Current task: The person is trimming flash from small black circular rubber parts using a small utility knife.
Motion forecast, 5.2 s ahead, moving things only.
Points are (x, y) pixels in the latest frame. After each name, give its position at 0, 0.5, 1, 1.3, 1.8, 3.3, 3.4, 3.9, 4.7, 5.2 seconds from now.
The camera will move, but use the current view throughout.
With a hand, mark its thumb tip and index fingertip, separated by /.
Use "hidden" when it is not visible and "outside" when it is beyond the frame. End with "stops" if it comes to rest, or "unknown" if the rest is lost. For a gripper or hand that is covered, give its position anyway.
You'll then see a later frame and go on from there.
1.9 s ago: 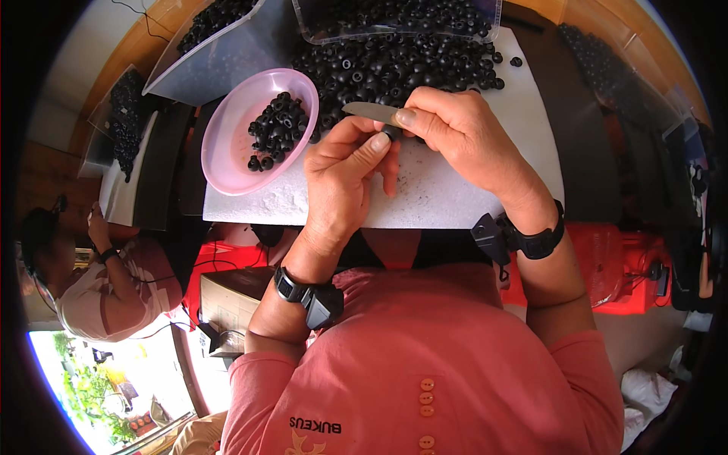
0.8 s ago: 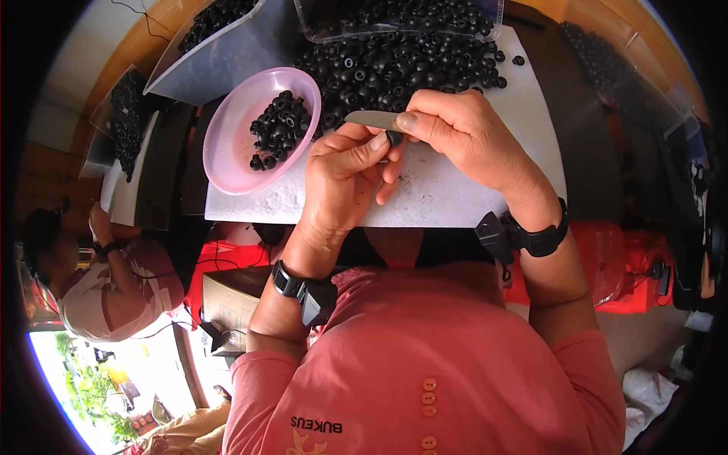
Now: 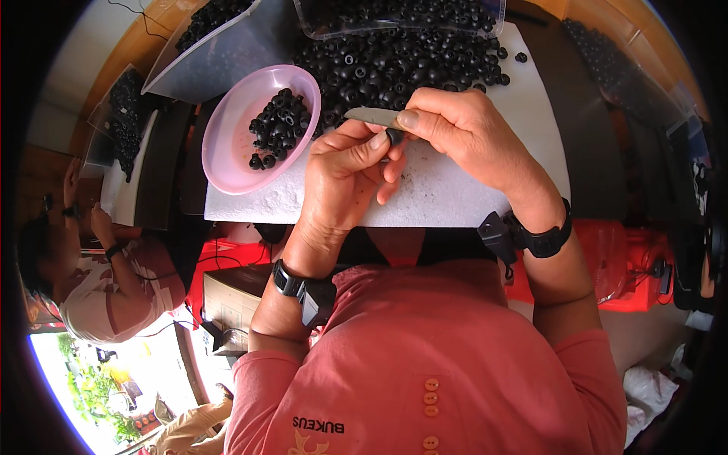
small utility knife: (395, 118) (391, 128) (400, 115) (398, 116) (396, 118) (445, 59) (439, 62) (423, 72) (406, 102) (404, 106)
small black rubber part: hidden hidden hidden hidden hidden (373, 140) (369, 148) (375, 144) (391, 116) (392, 120)
left hand: (379, 130)/(396, 127) (379, 133)/(397, 129) (378, 128)/(393, 126) (377, 129)/(393, 128) (379, 130)/(394, 129) (378, 147)/(374, 132) (370, 160)/(368, 139) (365, 158)/(375, 140) (380, 114)/(390, 107) (379, 117)/(392, 110)
right hand: (404, 115)/(418, 135) (402, 126)/(422, 138) (408, 113)/(422, 132) (408, 115)/(421, 131) (406, 117)/(419, 133) (455, 58)/(446, 89) (451, 61)/(442, 90) (433, 74)/(433, 101) (416, 101)/(429, 121) (415, 105)/(427, 123)

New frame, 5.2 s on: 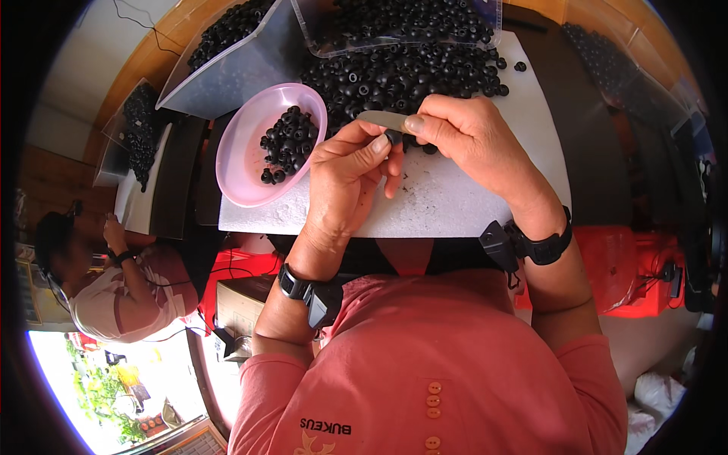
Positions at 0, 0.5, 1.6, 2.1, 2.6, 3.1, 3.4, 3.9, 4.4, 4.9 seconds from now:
small utility knife: (404, 123) (400, 136) (400, 132) (392, 169) (438, 75) (448, 70) (454, 68) (452, 62) (448, 68) (445, 72)
left hand: (381, 134)/(393, 127) (377, 141)/(394, 136) (377, 140)/(390, 134) (372, 144)/(391, 137) (261, 121)/(262, 94) (221, 232)/(237, 181) (237, 212)/(254, 170) (256, 174)/(277, 153) (376, 150)/(366, 142) (391, 138)/(379, 123)
right hand: (414, 121)/(427, 138) (406, 140)/(422, 149) (406, 132)/(427, 144) (401, 163)/(420, 165) (441, 74)/(443, 107) (448, 65)/(446, 93) (451, 64)/(448, 93) (454, 66)/(450, 95) (450, 66)/(447, 99) (448, 72)/(446, 103)

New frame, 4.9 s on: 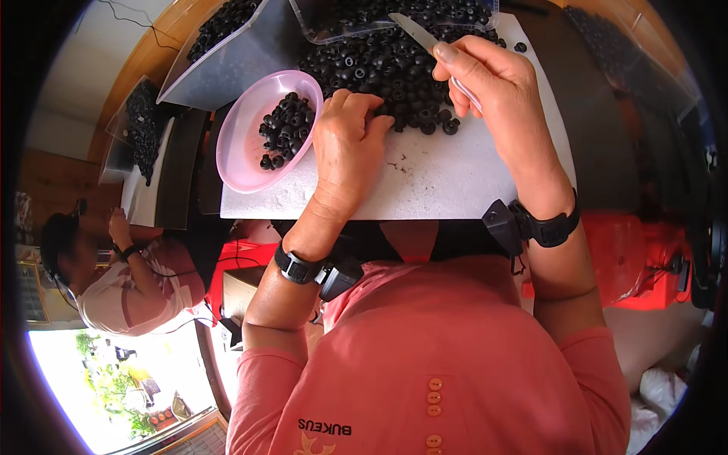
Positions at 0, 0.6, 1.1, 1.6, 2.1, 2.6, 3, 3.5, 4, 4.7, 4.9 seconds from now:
small utility knife: (437, 49) (406, 89) (402, 95) (402, 101) (398, 110) (393, 123) (403, 92) (404, 89) (397, 113) stops
small black rubber part: hidden (396, 112) (401, 116) (390, 119) (393, 124) (389, 123) (385, 122) (393, 123) (394, 128) stops
left hand: (389, 120)/(376, 106) (382, 113)/(388, 94) (384, 112)/(402, 108) (376, 117)/(394, 113) (381, 121)/(396, 119) (373, 121)/(391, 118) (372, 119)/(393, 109) (382, 120)/(401, 115) (376, 122)/(397, 122) stops
right hand: (439, 48)/(441, 81) (413, 119)/(411, 90) (411, 124)/(411, 98) (408, 99)/(424, 115) (406, 107)/(424, 121) (398, 126)/(415, 134) (399, 107)/(425, 113) (406, 94)/(428, 112) (402, 109)/(427, 127) stops

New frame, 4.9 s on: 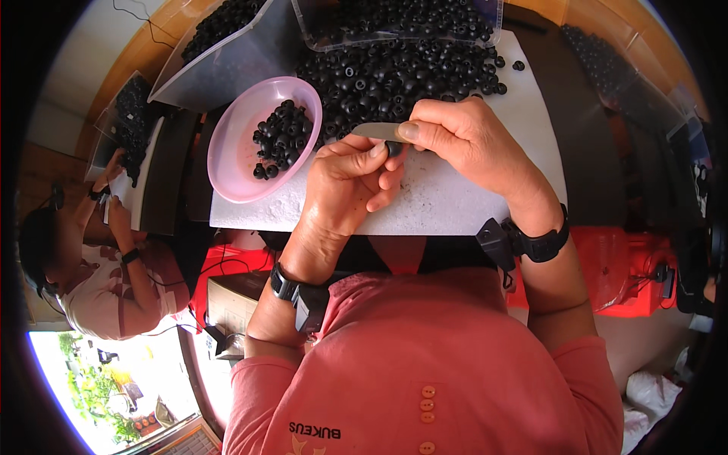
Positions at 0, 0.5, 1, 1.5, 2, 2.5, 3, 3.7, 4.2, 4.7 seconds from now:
small utility knife: (398, 132) (399, 136) (398, 133) (397, 135) (394, 137) (466, 53) (471, 53) (445, 65) (419, 90) (412, 104)
small black rubber part: hidden hidden hidden hidden hidden hidden hidden (378, 163) (383, 151) (402, 119)
left hand: (378, 138)/(400, 138) (378, 143)/(402, 143) (375, 137)/(401, 143) (372, 139)/(402, 144) (370, 139)/(399, 139) (280, 124)/(278, 100) (414, 139)/(428, 122) (370, 173)/(377, 155) (378, 160)/(383, 146) (393, 123)/(399, 114)
right hand: (405, 129)/(426, 143) (405, 132)/(429, 147) (403, 130)/(425, 148) (402, 134)/(421, 149) (401, 137)/(422, 148) (472, 52)/(461, 92) (476, 52)/(464, 88) (452, 61)/(447, 99) (421, 88)/(428, 115) (409, 112)/(430, 124)

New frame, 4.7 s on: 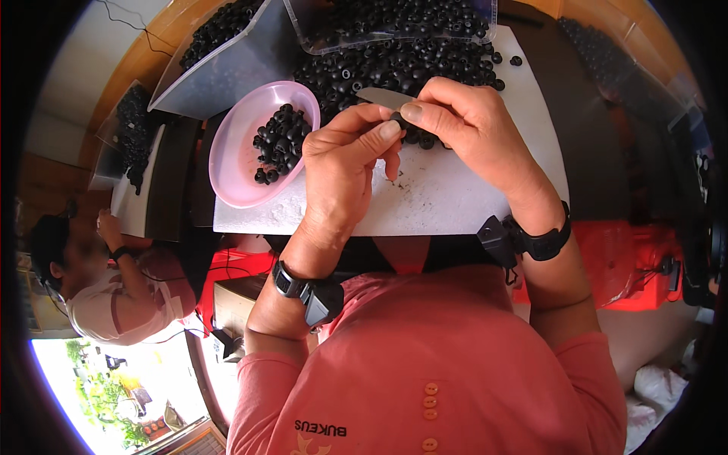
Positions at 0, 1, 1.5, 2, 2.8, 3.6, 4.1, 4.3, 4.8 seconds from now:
small utility knife: (408, 105) (401, 118) (401, 120) (398, 129) (405, 107) (473, 49) (488, 41) (485, 42) (483, 48)
small black rubber part: (398, 119) (389, 132) (388, 134) (388, 142) (400, 139) hidden hidden hidden hidden
left hand: (390, 124)/(396, 115) (374, 125)/(392, 125) (373, 127)/(394, 126) (373, 135)/(392, 134) (387, 132)/(402, 121) (296, 143)/(294, 121) (437, 142)/(440, 138) (440, 149)/(444, 141) (418, 157)/(427, 146)
right hand: (405, 113)/(427, 124) (408, 116)/(426, 131) (407, 119)/(425, 132) (402, 132)/(425, 140) (398, 125)/(427, 131) (474, 50)/(462, 75) (491, 40)/(476, 64) (488, 45)/(479, 70) (484, 46)/(473, 72)

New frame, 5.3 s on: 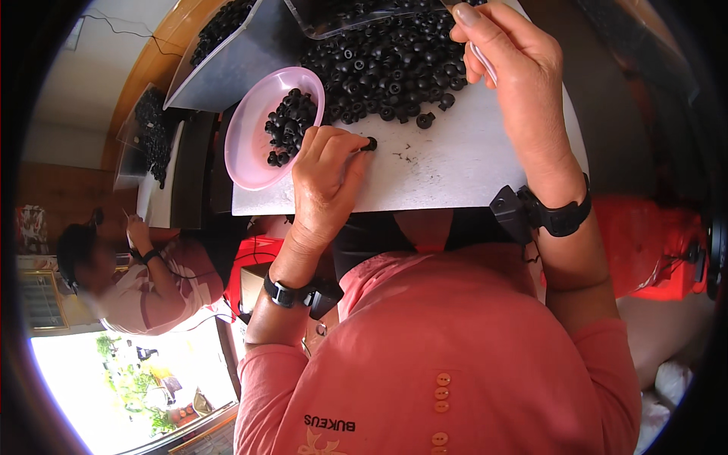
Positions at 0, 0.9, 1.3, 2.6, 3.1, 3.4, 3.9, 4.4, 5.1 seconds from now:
small utility knife: (462, 16) (421, 47) (410, 78) (401, 92) (396, 102) (412, 71) (404, 76) (406, 68) (401, 93)
small black rubber part: (370, 143) (382, 110) (415, 98) (398, 107) (395, 117) (382, 98) (395, 104) stops
left hand: (358, 156)/(362, 143) (378, 116)/(386, 107) (395, 92)/(415, 97) (382, 103)/(399, 98) (378, 106)/(395, 102) (366, 95)/(388, 86) (378, 102)/(387, 90) (379, 106)/(391, 94) (381, 106)/(396, 101)
right hand: (463, 10)/(459, 35) (415, 70)/(442, 80) (423, 109)/(417, 84) (409, 89)/(428, 103) (401, 106)/(424, 115) (410, 81)/(420, 96) (398, 95)/(425, 99) (401, 80)/(426, 95) (405, 88)/(432, 103)

